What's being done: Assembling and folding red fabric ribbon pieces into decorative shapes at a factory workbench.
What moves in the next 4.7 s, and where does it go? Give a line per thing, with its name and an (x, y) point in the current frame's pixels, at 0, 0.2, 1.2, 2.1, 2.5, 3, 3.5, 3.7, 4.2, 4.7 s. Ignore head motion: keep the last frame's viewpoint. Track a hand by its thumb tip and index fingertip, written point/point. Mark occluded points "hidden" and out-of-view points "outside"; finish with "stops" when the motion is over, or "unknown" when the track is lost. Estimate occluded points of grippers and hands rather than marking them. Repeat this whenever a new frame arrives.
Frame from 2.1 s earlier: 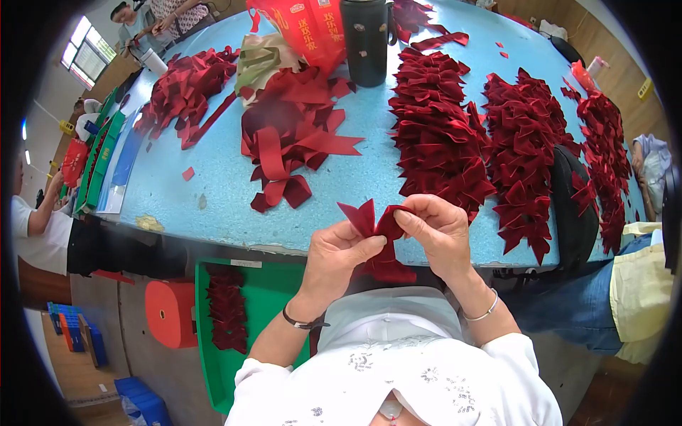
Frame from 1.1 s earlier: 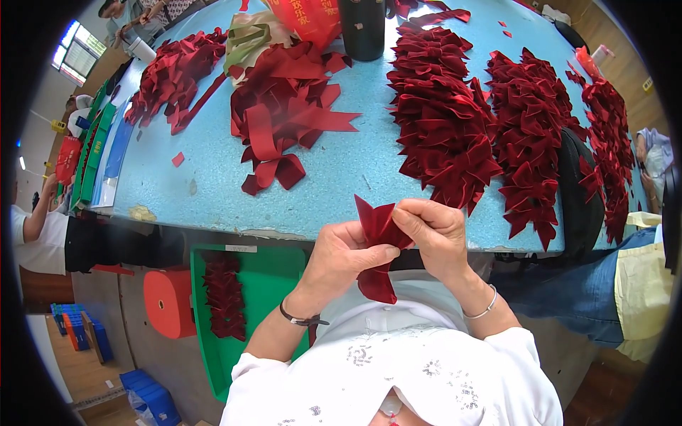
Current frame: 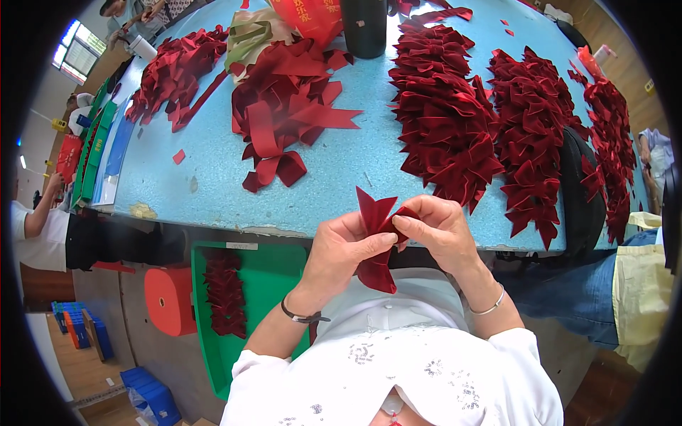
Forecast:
dark red ribbon bow: (378, 239) (381, 237) (382, 231) (380, 231) (377, 224) (389, 227) (368, 223) (375, 220) (383, 215) (380, 216)
left hand: (388, 232)/(392, 219) (379, 233)/(382, 220) (378, 230)/(382, 218) (381, 233)/(384, 217) (377, 228)/(382, 213) (390, 229)/(396, 216) (366, 225)/(367, 220) (375, 219)/(378, 210) stops
right hand: (402, 217)/(398, 218) (397, 219)/(393, 216) (410, 184)/(404, 187) (401, 199)/(394, 196) (399, 197)/(395, 189) (406, 205)/(407, 197) (397, 184)/(395, 182) (399, 186)/(396, 181) (393, 187)/(393, 183) (398, 223)/(401, 223)

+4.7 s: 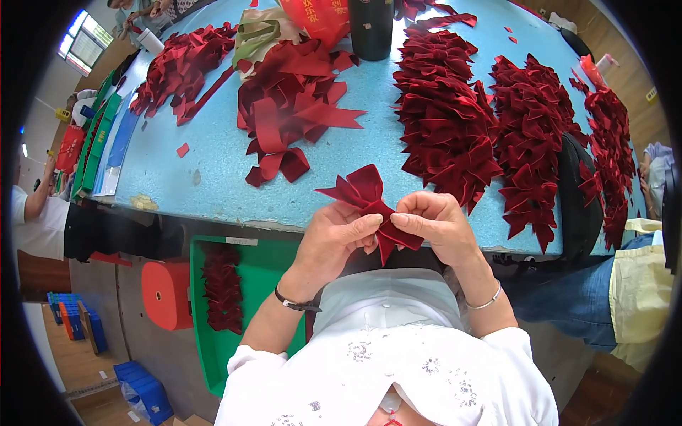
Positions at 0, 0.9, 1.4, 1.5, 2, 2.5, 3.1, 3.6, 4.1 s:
dark red ribbon bow: (379, 212) (368, 200) (361, 202) (361, 203) (364, 202) stops
left hand: (376, 215)/(380, 210) (369, 200)/(374, 197) (360, 200)/(366, 197) (365, 203)/(374, 203) (371, 201)/(372, 199) (370, 195)/(370, 193) (372, 197)/(371, 196) (376, 205)/(373, 206) (376, 195)/(372, 197)
right hand: (397, 220)/(399, 220) (400, 213)/(397, 209) (382, 225)/(379, 227) (382, 228)/(379, 227) (389, 222)/(385, 214) (387, 225)/(387, 223) (388, 223)/(384, 218) (395, 220)/(390, 226) (376, 236)/(374, 238)

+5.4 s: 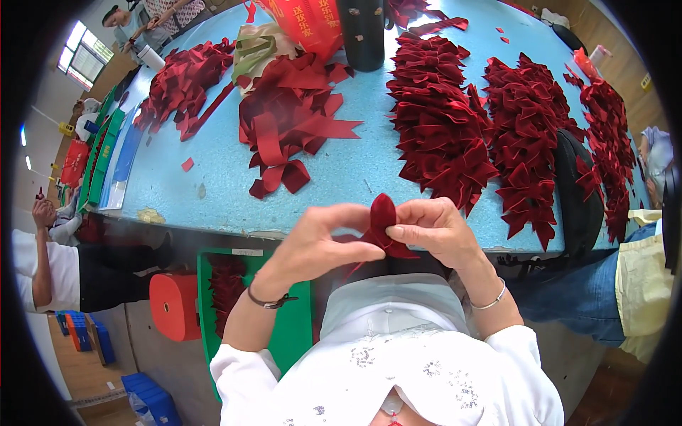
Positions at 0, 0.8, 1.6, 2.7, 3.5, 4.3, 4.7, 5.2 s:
dark red ribbon bow: (382, 232) (389, 253) (383, 260) (369, 226) (364, 223) (379, 227) (360, 213) (373, 225)
left hand: (368, 239)/(370, 213) (387, 256)/(394, 250) (382, 250)/(384, 259) (361, 215)/(361, 208) (365, 226)/(365, 215) (381, 226)/(383, 213) (361, 211)/(360, 202) (374, 220)/(376, 211)
right hand: (394, 229)/(387, 222) (392, 214)/(389, 203) (374, 222)/(375, 216) (382, 212)/(385, 212) (411, 196)/(408, 192) (392, 202)/(386, 207) (405, 205)/(398, 201) (377, 201)/(374, 192)

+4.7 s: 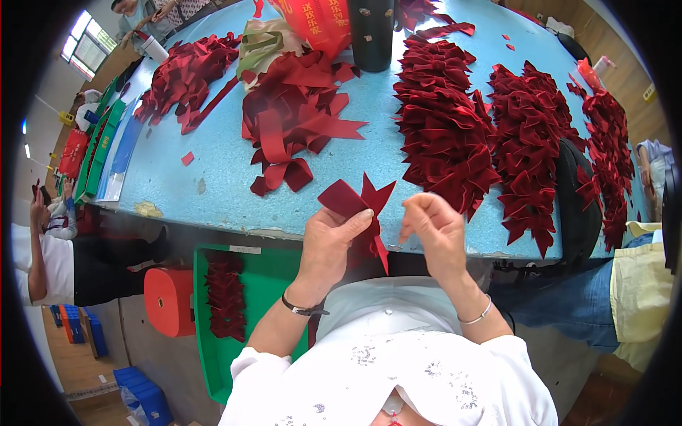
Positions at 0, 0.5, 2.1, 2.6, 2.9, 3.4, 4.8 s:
dark red ribbon bow: (365, 213) (379, 226) (363, 217) (368, 216) (361, 218) (370, 217) (378, 238)
left hand: (367, 211)/(366, 202) (380, 221)/(382, 212) (357, 201)/(361, 202) (363, 203)/(363, 202) (354, 202)/(352, 201) (370, 212)/(379, 204) (383, 233)/(385, 227)
right hand: (411, 207)/(404, 203) (384, 202)/(381, 193) (396, 228)/(393, 229) (399, 211)/(395, 214) (398, 209)/(393, 215) (400, 208)/(397, 208) (399, 195)/(397, 204)

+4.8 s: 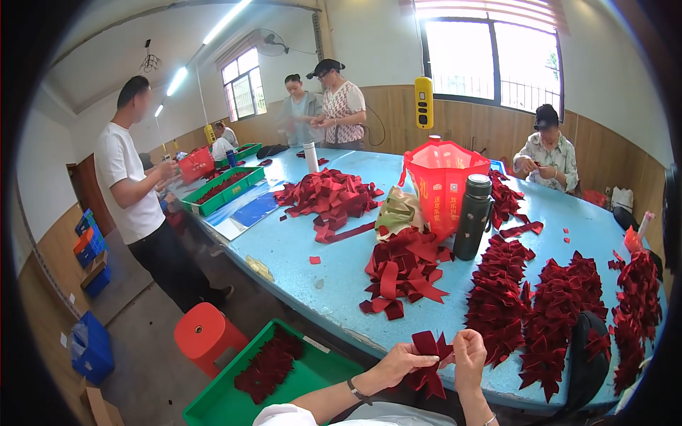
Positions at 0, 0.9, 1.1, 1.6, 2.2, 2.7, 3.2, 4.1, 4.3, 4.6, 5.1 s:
dark red ribbon bow: (432, 360) (418, 358) (409, 345) (398, 327) (409, 329) (414, 330) (411, 333) (411, 338) (412, 333) (403, 334) (418, 330)
left hand: (436, 358)/(438, 356) (425, 353)/(430, 350) (414, 341)/(417, 342) (400, 324)/(398, 322) (414, 328)/(411, 326) (418, 328)/(412, 323) (412, 327)/(405, 323) (412, 337)/(407, 329) (410, 332)/(406, 324) (411, 335)/(408, 331) (425, 334)/(417, 326)
right hand: (454, 336)/(451, 341) (431, 339)/(431, 343) (436, 325)/(435, 329) (417, 338)/(418, 337) (426, 334)/(424, 333) (424, 338)/(421, 338) (421, 348)/(419, 350) (431, 336)/(425, 342) (438, 333)/(432, 339) (455, 334)/(453, 336) (434, 334)/(433, 336)

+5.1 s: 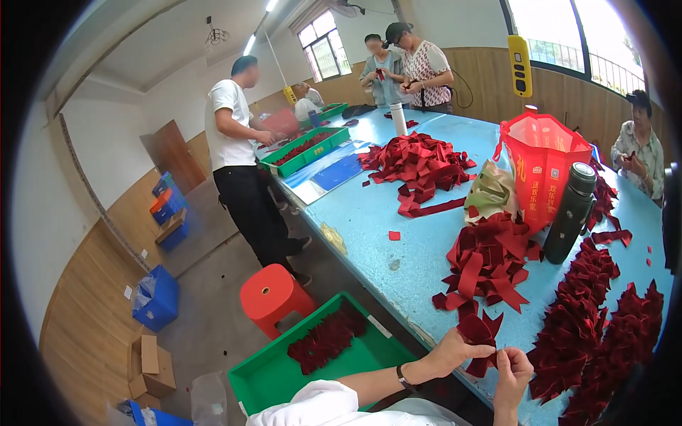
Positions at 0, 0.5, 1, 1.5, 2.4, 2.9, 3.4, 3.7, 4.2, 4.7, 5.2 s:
dark red ribbon bow: (485, 343) (485, 342) (484, 343) (480, 342) (481, 342) (482, 343) (488, 359) (486, 367) (488, 369) (482, 371) (481, 379)
left hand: (490, 350)/(485, 337) (492, 349)/(487, 336) (490, 350)/(485, 337) (487, 350)/(484, 335) (488, 346)/(484, 332) (489, 347)/(485, 333) (489, 365)/(491, 352) (488, 375)/(496, 361) (491, 374)/(496, 367) (488, 370)/(490, 368) (490, 375)/(494, 374)
right hand: (499, 352)/(498, 353) (503, 352)/(501, 355) (504, 353)/(502, 352) (504, 354)/(501, 355) (491, 366)/(489, 366) (492, 364)/(488, 369) (512, 357)/(510, 353) (508, 357)/(504, 359) (504, 359)/(500, 363) (517, 356)/(513, 357) (503, 367)/(500, 370)

